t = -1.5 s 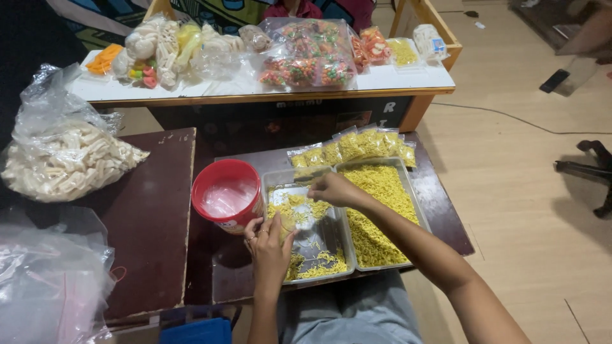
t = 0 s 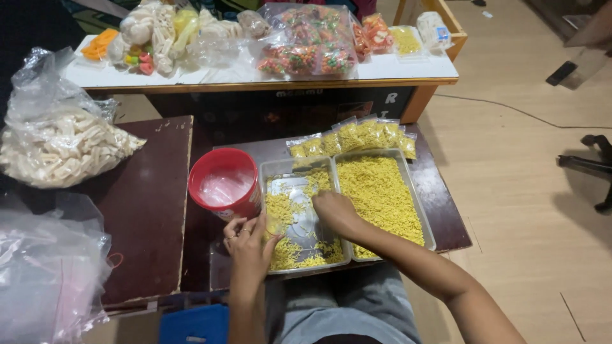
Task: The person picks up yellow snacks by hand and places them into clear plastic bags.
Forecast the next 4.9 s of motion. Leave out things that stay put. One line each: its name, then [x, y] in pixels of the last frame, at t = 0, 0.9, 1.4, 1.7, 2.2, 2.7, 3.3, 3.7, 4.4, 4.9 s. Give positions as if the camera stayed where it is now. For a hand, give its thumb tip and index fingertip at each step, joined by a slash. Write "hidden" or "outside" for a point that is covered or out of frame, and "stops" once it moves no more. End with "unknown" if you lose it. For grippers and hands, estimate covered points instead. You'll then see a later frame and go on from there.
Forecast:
small clear bag of yellow snacks: [272, 227] [272, 234] [285, 230] [293, 226] [317, 220] [312, 222] [266, 226] [265, 234] [295, 230] [306, 224]
clear plastic scoop: [323, 229] [314, 233] [309, 236] [318, 218] [324, 210] [323, 201] [321, 247] [295, 257] [310, 217] [315, 211]
left hand: [281, 237]/[266, 212] [283, 238]/[268, 214] [291, 235]/[277, 212] [303, 235]/[289, 212] [327, 231]/[312, 206] [326, 231]/[307, 202] [279, 231]/[258, 206] [280, 235]/[260, 210] [314, 241]/[289, 203] [325, 235]/[305, 210]
right hand: [330, 210]/[325, 212] [292, 244]/[300, 251] [316, 226]/[318, 231] [325, 212]/[325, 211] [333, 206]/[331, 204] [340, 202]/[339, 202] [331, 244]/[331, 240] [302, 257]/[303, 256] [323, 209]/[322, 212] [325, 209]/[323, 211]

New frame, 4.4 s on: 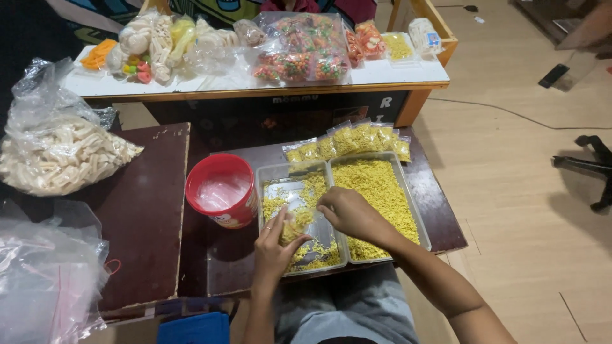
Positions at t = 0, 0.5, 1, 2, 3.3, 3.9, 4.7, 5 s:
small clear bag of yellow snacks: [292, 230] [302, 224] [305, 225] [305, 227] [305, 232] [307, 232] [294, 229] [295, 225]
clear plastic scoop: [306, 217] [311, 211] [313, 214] [311, 215] [314, 221] [315, 221] [321, 210] [322, 201]
left hand: [310, 241]/[285, 204] [321, 235]/[301, 211] [313, 234]/[309, 218] [311, 229]/[308, 216] [312, 231]/[312, 218] [315, 232]/[316, 218] [303, 227]/[302, 217] [302, 227]/[301, 214]
right hand: [318, 209]/[318, 212] [321, 209]/[318, 211] [318, 210]/[316, 209] [318, 219]/[316, 212] [325, 222]/[317, 216] [321, 217]/[318, 215] [334, 209]/[329, 202] [340, 201]/[332, 194]

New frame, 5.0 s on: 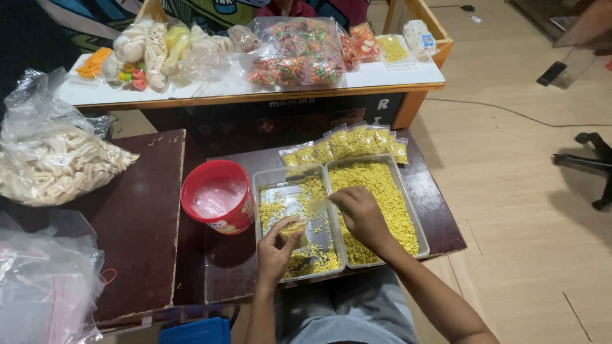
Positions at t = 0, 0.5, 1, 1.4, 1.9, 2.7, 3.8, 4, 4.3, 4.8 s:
small clear bag of yellow snacks: [293, 230] [301, 237] [293, 235] [305, 230] [309, 230] stops
clear plastic scoop: [319, 205] [313, 223] [322, 227] hidden hidden hidden hidden hidden hidden hidden
left hand: [300, 233]/[298, 219] [307, 234]/[307, 223] [304, 225]/[306, 223] [310, 233]/[307, 220] [312, 232]/[306, 218] [312, 234]/[308, 216] [312, 230]/[311, 224] [311, 230]/[311, 224] [310, 229]/[308, 220] [309, 227]/[307, 218]
right hand: [337, 205]/[329, 199] [328, 222]/[319, 217] [333, 224]/[326, 221] [319, 226]/[316, 219] [320, 227]/[318, 220] [326, 230]/[320, 225] [317, 231]/[316, 225] [316, 232]/[316, 224] [315, 234]/[317, 224] [317, 227]/[318, 226]

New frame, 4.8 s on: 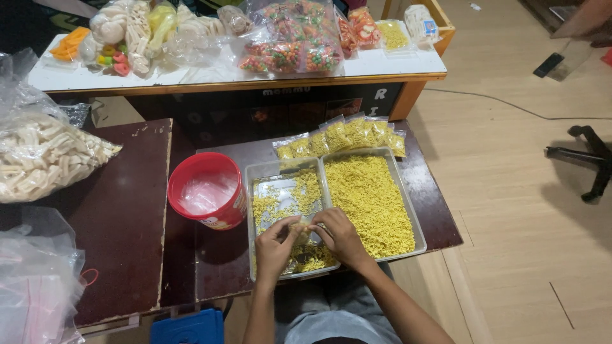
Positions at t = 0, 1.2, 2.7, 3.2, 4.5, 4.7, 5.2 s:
small clear bag of yellow snacks: [303, 232] [303, 233] [306, 233] [308, 236] [311, 230] [313, 231] [311, 220]
left hand: [302, 227]/[300, 217] [309, 232]/[307, 221] [303, 230]/[304, 226] [303, 233]/[306, 228] [304, 231]/[301, 228] [298, 227]/[296, 225] [301, 231]/[288, 226]
right hand: [310, 226]/[311, 225] [310, 229]/[305, 224] [312, 230]/[314, 226] [312, 232]/[311, 228] [322, 221]/[323, 219] [324, 218]/[324, 220] [320, 214]/[318, 211]

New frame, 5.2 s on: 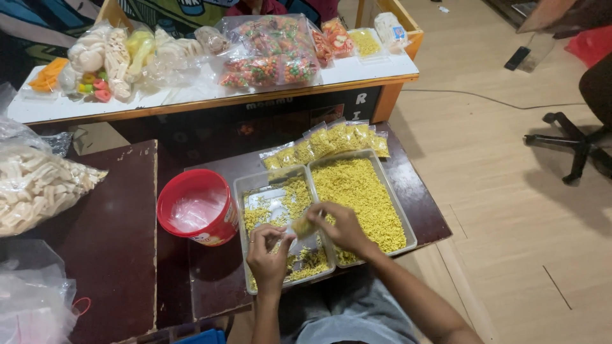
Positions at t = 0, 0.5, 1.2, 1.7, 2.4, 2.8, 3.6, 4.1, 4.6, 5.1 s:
small clear bag of yellow snacks: [302, 226] [285, 147] [290, 149] stops
small clear zip bag: hidden hidden hidden hidden [255, 218] [286, 228] [289, 236] [283, 239] [247, 241] [240, 245]
left hand: [293, 237]/[280, 234] [284, 234]/[282, 233] [214, 210]/[206, 209] [193, 209]/[188, 197] [252, 235]/[248, 227] [275, 231]/[270, 220] [295, 249]/[287, 222] [295, 242]/[283, 220] [258, 237]/[239, 227] [248, 239]/[228, 231]
right hand: [311, 219]/[308, 216] [286, 135]/[287, 139] [289, 226]/[288, 212] [288, 246]/[288, 237] [289, 236]/[290, 207] [301, 222]/[299, 215] [289, 240]/[300, 239] [290, 242]/[293, 226] [297, 220]/[296, 216] [294, 244]/[298, 243]

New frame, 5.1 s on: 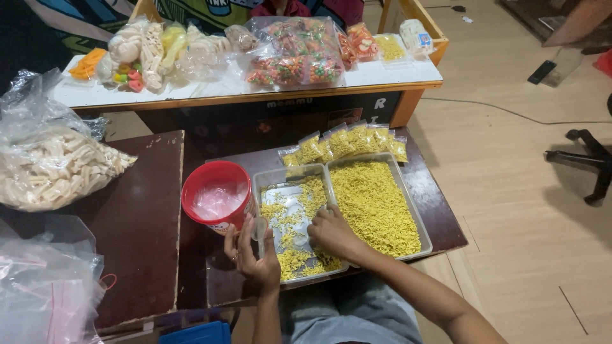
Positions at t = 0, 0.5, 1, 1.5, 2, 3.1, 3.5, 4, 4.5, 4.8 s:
small clear zip bag: [261, 235] [264, 234] [270, 231] [274, 231] [260, 235] [257, 245] [278, 239] [296, 236] [307, 232] [301, 230]
clear plastic scoop: hidden [308, 205] [321, 204] [324, 231] [321, 252] [297, 261] [303, 232] [309, 226] [316, 220] [319, 214]
left hand: [269, 230]/[251, 221] [273, 228]/[258, 219] [279, 225]/[263, 216] [285, 226]/[270, 216] [268, 236]/[254, 225] [260, 250]/[255, 232] [280, 247]/[275, 227] [308, 242]/[299, 222] [314, 239]/[304, 219] [311, 236]/[304, 220]
right hand: [311, 241]/[314, 239] [293, 185]/[296, 184] [320, 180]/[319, 186] [326, 216]/[329, 216] [327, 237]/[330, 245] [297, 252]/[298, 259] [312, 226]/[311, 227] [317, 217]/[320, 227] [327, 212]/[336, 229] [327, 207]/[333, 209]

